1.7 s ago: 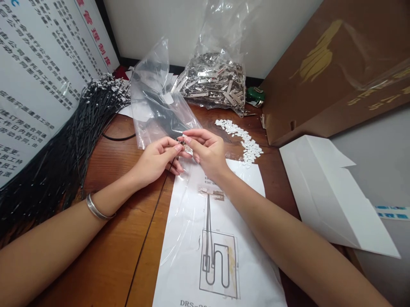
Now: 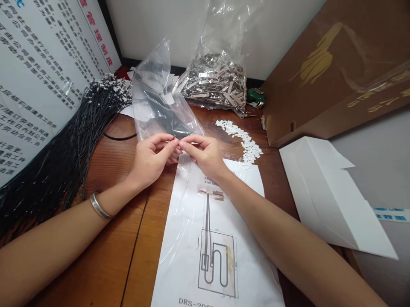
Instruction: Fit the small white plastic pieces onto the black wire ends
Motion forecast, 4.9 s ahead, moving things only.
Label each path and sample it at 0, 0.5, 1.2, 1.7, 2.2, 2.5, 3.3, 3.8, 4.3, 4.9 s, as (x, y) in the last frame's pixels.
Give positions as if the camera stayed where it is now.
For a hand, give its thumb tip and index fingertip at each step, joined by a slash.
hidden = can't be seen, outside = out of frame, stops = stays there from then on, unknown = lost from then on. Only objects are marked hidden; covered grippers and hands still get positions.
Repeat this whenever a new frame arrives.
thin black wire: (141, 222) (141, 222) (143, 222) (142, 222) (133, 222) (130, 222) (140, 222) (143, 222) (142, 222) (139, 222)
left hand: (185, 140)/(176, 142) (184, 142)/(181, 146) (189, 146)/(182, 151) (184, 146)/(182, 150) (185, 148)/(178, 151) (187, 150)/(180, 150) (187, 148)/(181, 152) stops
right hand: (178, 143)/(179, 147) (183, 138)/(183, 140) (179, 138)/(181, 145) (184, 136)/(183, 144) (187, 136)/(190, 141) (187, 139)/(189, 144) (186, 144)/(188, 146) (185, 144)/(188, 148) stops

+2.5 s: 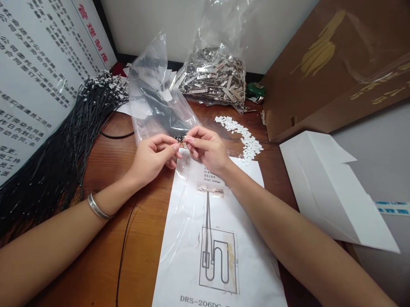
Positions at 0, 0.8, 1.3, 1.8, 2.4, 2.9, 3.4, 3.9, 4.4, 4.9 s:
thin black wire: (129, 222) (139, 222) (142, 222) (141, 222) (137, 222) (134, 222) stops
right hand: (185, 137)/(188, 141) (184, 141)/(186, 144) (183, 141)/(187, 145) (183, 141)/(186, 146) (182, 143)/(186, 147) (180, 144)/(184, 150) stops

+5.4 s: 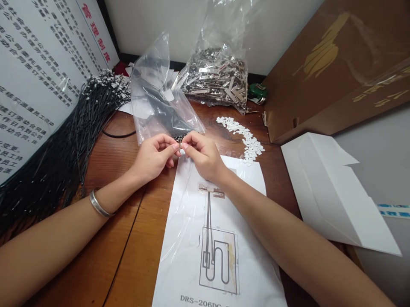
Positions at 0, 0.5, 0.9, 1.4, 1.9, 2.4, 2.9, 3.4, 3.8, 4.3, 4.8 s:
thin black wire: (135, 222) (134, 222) (134, 222) (135, 222) (142, 222) (144, 222) (143, 222) (148, 222) (149, 222) (148, 222) (163, 222)
right hand: (183, 145)/(185, 151) (182, 145)/(184, 151) (182, 141)/(184, 148) (179, 142)/(179, 141) stops

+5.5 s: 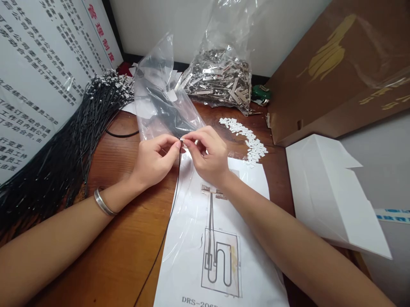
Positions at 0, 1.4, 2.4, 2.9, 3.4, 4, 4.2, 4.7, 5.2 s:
thin black wire: (169, 222) (151, 222) stops
left hand: (180, 144)/(183, 149) (183, 144)/(183, 149) (184, 144)/(181, 152) (182, 144)/(181, 153) (181, 146)/(180, 155) stops

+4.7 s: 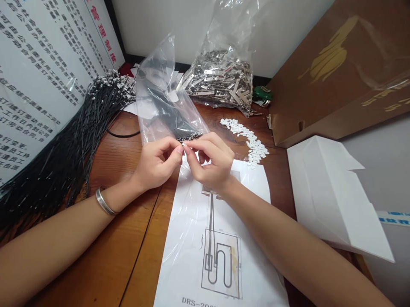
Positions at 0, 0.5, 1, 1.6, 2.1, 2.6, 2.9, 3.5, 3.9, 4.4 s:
thin black wire: (149, 222) (150, 222) (150, 222) (155, 222) (161, 221) (163, 220) (164, 220) (159, 220) (164, 220) (159, 220)
left hand: (185, 148)/(181, 159) (184, 147)/(182, 158) (184, 147)/(182, 158) (186, 145)/(183, 146) (187, 145)/(184, 142) stops

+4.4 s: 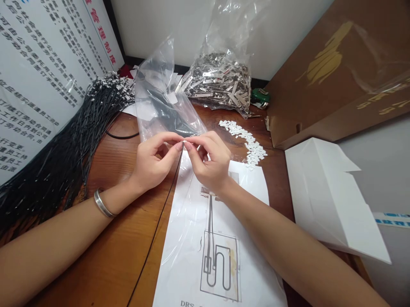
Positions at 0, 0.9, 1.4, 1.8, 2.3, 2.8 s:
thin black wire: (158, 222) (165, 222) (149, 221) (149, 221) (151, 221) (154, 221)
left hand: (184, 145)/(184, 143) (183, 142)/(181, 143) (183, 145)/(181, 148) (181, 144)/(181, 150) (181, 145)/(181, 149) (187, 151)/(187, 156)
right hand: (187, 143)/(185, 144) (188, 142)/(185, 145) (186, 143)/(184, 145) (186, 143)/(183, 145) (186, 143)/(184, 144) (199, 134)/(195, 134)

